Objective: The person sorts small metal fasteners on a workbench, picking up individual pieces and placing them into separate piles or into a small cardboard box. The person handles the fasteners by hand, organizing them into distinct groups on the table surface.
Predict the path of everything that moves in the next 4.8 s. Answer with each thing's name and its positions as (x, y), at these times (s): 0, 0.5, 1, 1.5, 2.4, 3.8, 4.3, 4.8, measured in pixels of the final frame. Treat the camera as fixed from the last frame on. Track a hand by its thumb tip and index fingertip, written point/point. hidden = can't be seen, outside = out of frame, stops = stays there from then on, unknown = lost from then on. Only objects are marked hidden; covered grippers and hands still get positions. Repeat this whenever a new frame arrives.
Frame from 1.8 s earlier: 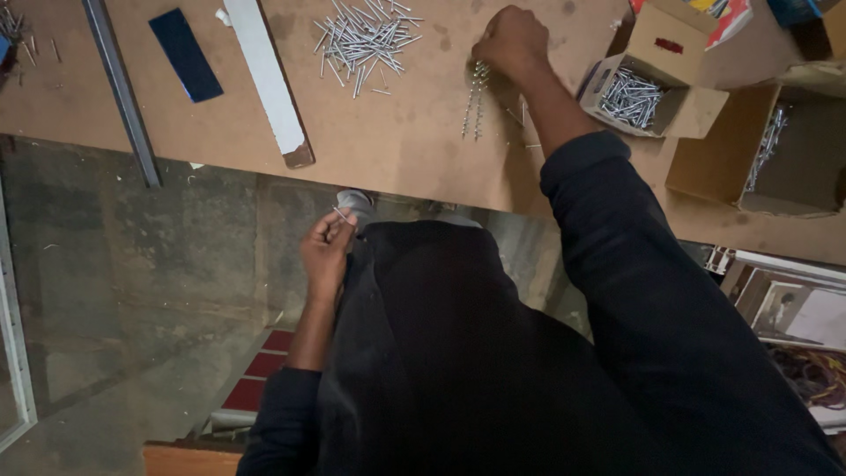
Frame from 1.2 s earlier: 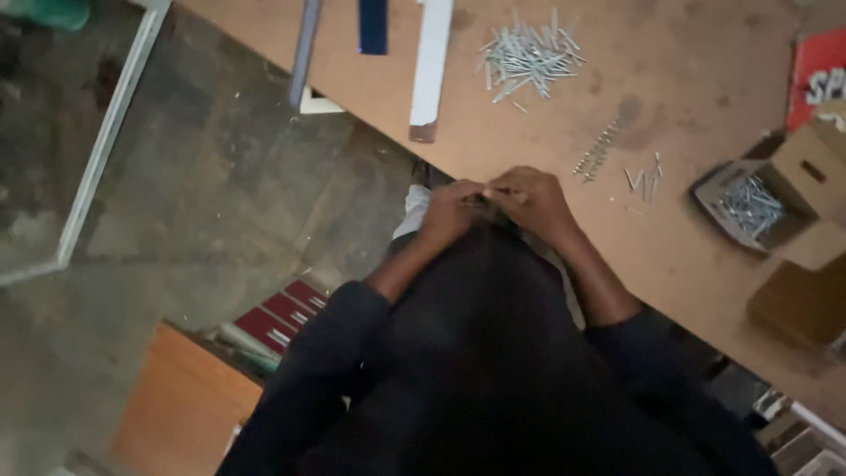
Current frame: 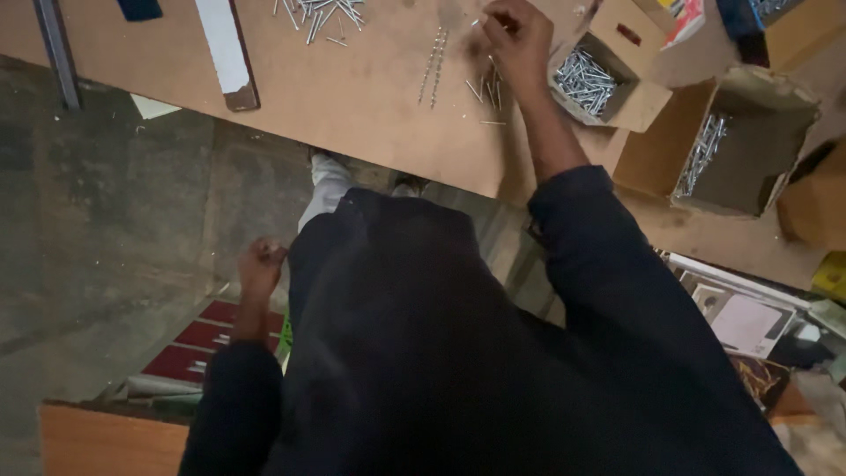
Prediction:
silver screw: (476, 22) (451, 25) (444, 26) (442, 26) hidden hidden hidden hidden
few silver screws: hidden hidden hidden hidden hidden (375, 134) (363, 157) (397, 169)
left hand: (289, 241)/(280, 233) (287, 249)/(285, 239) (281, 238)/(281, 229) (276, 214)/(276, 208) (315, 11)/outside (369, 143)/(379, 157) (358, 165)/(359, 155) (377, 169)/(381, 162)
right hand: (482, 11)/(485, 6) (452, 20)/(451, 7) (447, 22)/(444, 9) (465, 28)/(466, 7) (422, 180)/(427, 176) (385, 131)/(381, 132) (439, 159)/(441, 150) (421, 160)/(420, 144)

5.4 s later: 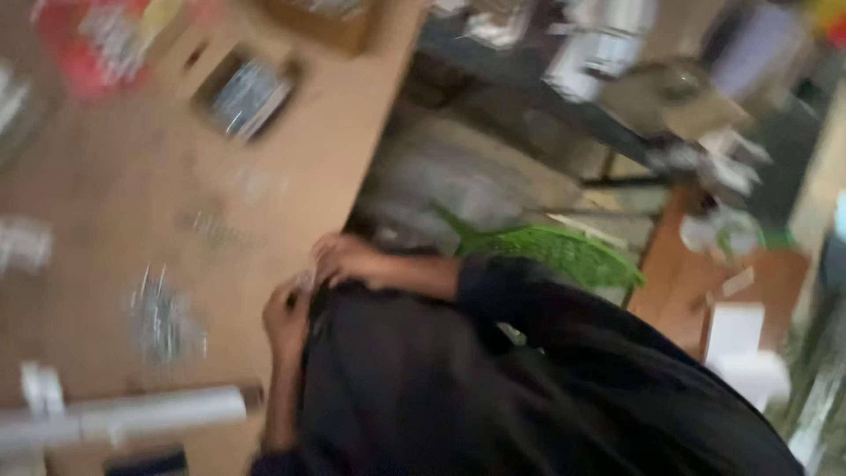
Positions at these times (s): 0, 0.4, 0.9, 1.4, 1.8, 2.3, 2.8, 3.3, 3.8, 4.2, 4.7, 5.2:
few silver screws: (309, 280) (308, 275) (312, 278) (320, 284) (328, 290) (307, 312) (309, 318) (318, 315) (318, 315) (317, 314) (320, 312) (309, 282)
silver screw: hidden hidden hidden hidden (329, 276) (273, 231) (271, 229) (269, 230) (270, 230) (268, 232) (292, 229) (313, 234)
left hand: (307, 286)/(300, 279) (312, 281)/(310, 278) (317, 280)/(314, 281) (326, 288)/(317, 285) (331, 291)/(327, 288) (313, 316)/(304, 313) (316, 325)/(308, 323) (325, 321)/(316, 320) (324, 322)/(315, 320) (324, 320)/(315, 319) (328, 318)/(316, 317) (317, 282)/(312, 283)
right hand: (315, 266)/(305, 257) (309, 262)/(307, 258) (307, 269)/(305, 269) (316, 274)/(316, 274) (334, 268)/(330, 269) (277, 232)/(279, 224) (275, 232)/(274, 225) (273, 233)/(272, 227) (274, 234)/(275, 227) (272, 232)/(270, 230) (294, 233)/(293, 229) (319, 241)/(317, 240)

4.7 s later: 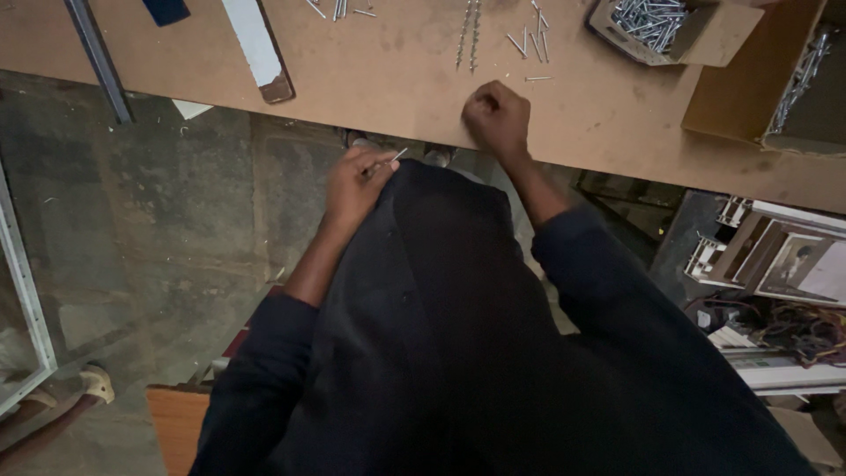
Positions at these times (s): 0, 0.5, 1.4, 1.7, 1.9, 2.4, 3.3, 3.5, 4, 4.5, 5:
few silver screws: (398, 155) (424, 131) (429, 142) (446, 146) hidden hidden hidden hidden hidden hidden hidden
silver screw: (478, 97) (477, 122) hidden hidden hidden hidden hidden hidden hidden hidden hidden
small bunch of silver screws: (473, 56) (473, 56) (473, 56) (473, 56) (473, 56) (473, 56) (477, 48) (476, 42) (489, 74) (476, 123) (461, 135)
left hand: (394, 166)/(391, 152) (427, 141)/(423, 134) (430, 129)/(433, 119) (442, 130)/(444, 125) (460, 130)/(460, 119) (429, 139)/(431, 129) (392, 145)/(392, 135) (395, 146)/(396, 135) (412, 147)/(410, 133) (483, 138)/(497, 95) (455, 135)/(462, 137)
right hand: (474, 100)/(478, 97) (470, 131)/(469, 128) (633, 47)/(634, 46) (483, 139)/(482, 119) (494, 138)/(493, 135) unknown

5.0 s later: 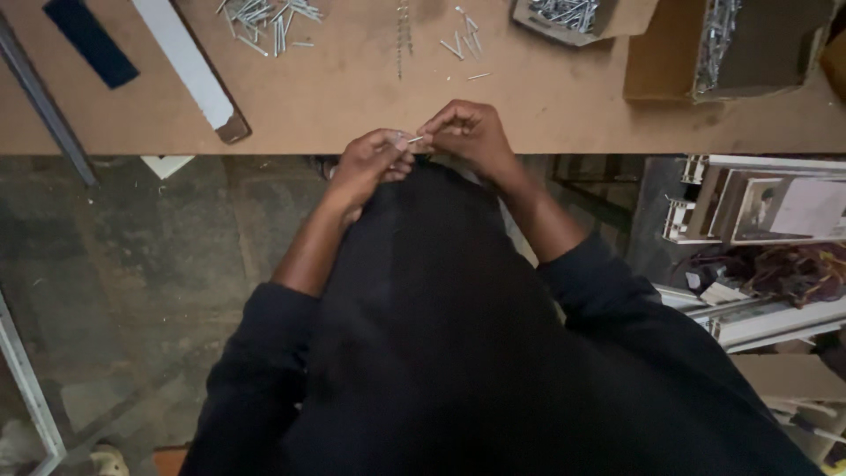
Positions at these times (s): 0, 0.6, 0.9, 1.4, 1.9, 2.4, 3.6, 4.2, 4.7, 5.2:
small bunch of silver screws: (407, 140) (363, 138) (393, 144) (378, 135) (388, 145) (407, 143) (383, 140) hidden hidden hidden
left hand: (401, 142)/(410, 142) (362, 128)/(369, 123) (389, 132)/(393, 127) (379, 123)/(388, 118) (387, 132)/(392, 126) (398, 136)/(403, 132) (383, 124)/(393, 126) (378, 127)/(375, 115) (400, 105)/(364, 39) (404, 80)/(379, 38)
right hand: (434, 131)/(432, 125) (592, 9)/outside (424, 153)/(422, 135) (561, 21)/(575, 1) (444, 127)/(444, 107) (422, 145)/(417, 123) (469, 123)/(464, 105) (491, 94)/(492, 81) (457, 148)/(457, 142) (473, 165)/(476, 159)

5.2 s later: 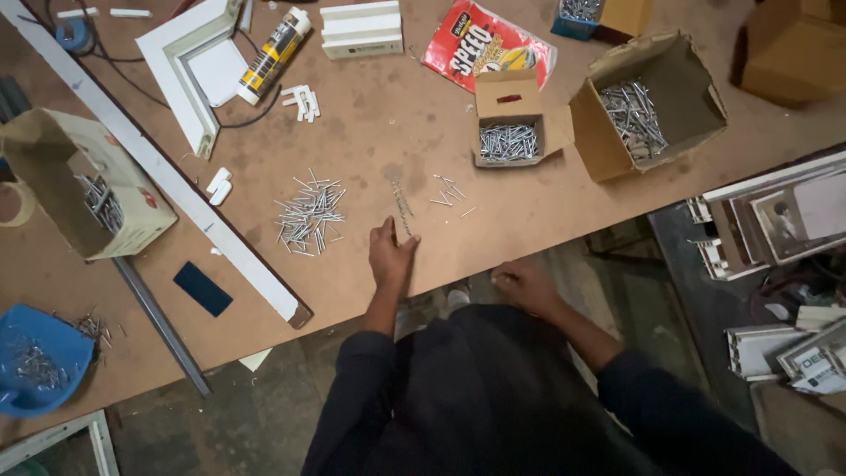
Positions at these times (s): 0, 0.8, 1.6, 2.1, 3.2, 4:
small bunch of silver screws: (406, 227) (403, 228) (398, 244) (394, 241) (405, 286) (452, 273)
left hand: (417, 239)/(390, 219) (407, 229)/(404, 226) (400, 249)/(397, 249) (396, 246)/(393, 245) (405, 281)/(403, 273) (447, 274)/(443, 263)
right hand: (496, 282)/(497, 276) (492, 273)/(493, 268) (467, 285)/(465, 283) (452, 263)/(451, 264) (545, 166)/(541, 154) (461, 274)/(459, 266)

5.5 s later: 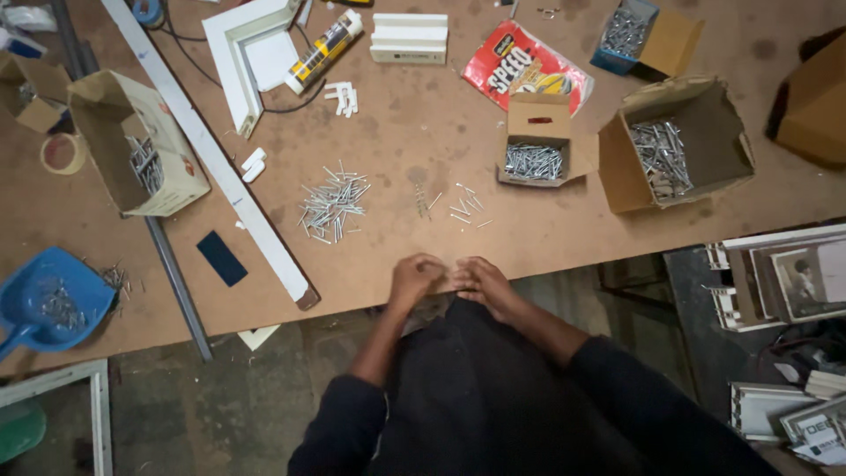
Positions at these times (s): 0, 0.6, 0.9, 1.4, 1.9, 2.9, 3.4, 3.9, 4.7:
small bunch of silver screws: (447, 272) (415, 278) (446, 291) hidden hidden hidden hidden hidden hidden
small bunch of silver screws: (422, 201) (422, 201) (422, 201) (422, 201) (422, 201) (422, 201) (423, 201) (385, 229) (386, 287)
left hand: (438, 267)/(438, 263) (415, 288)/(415, 286) (442, 293)/(440, 286) (441, 301)/(437, 290) (433, 271)/(420, 251) (421, 213)/(419, 194) (418, 205)/(416, 198) (373, 226)/(374, 222) (369, 287)/(376, 275)
right hand: (467, 265)/(458, 268) (548, 148)/(546, 139) (469, 265)/(460, 264) (513, 204)/(517, 198) (518, 267)/(520, 275) (610, 246)/(533, 232) (509, 262)/(494, 264) (420, 239)/(427, 212) (370, 297)/(377, 288)

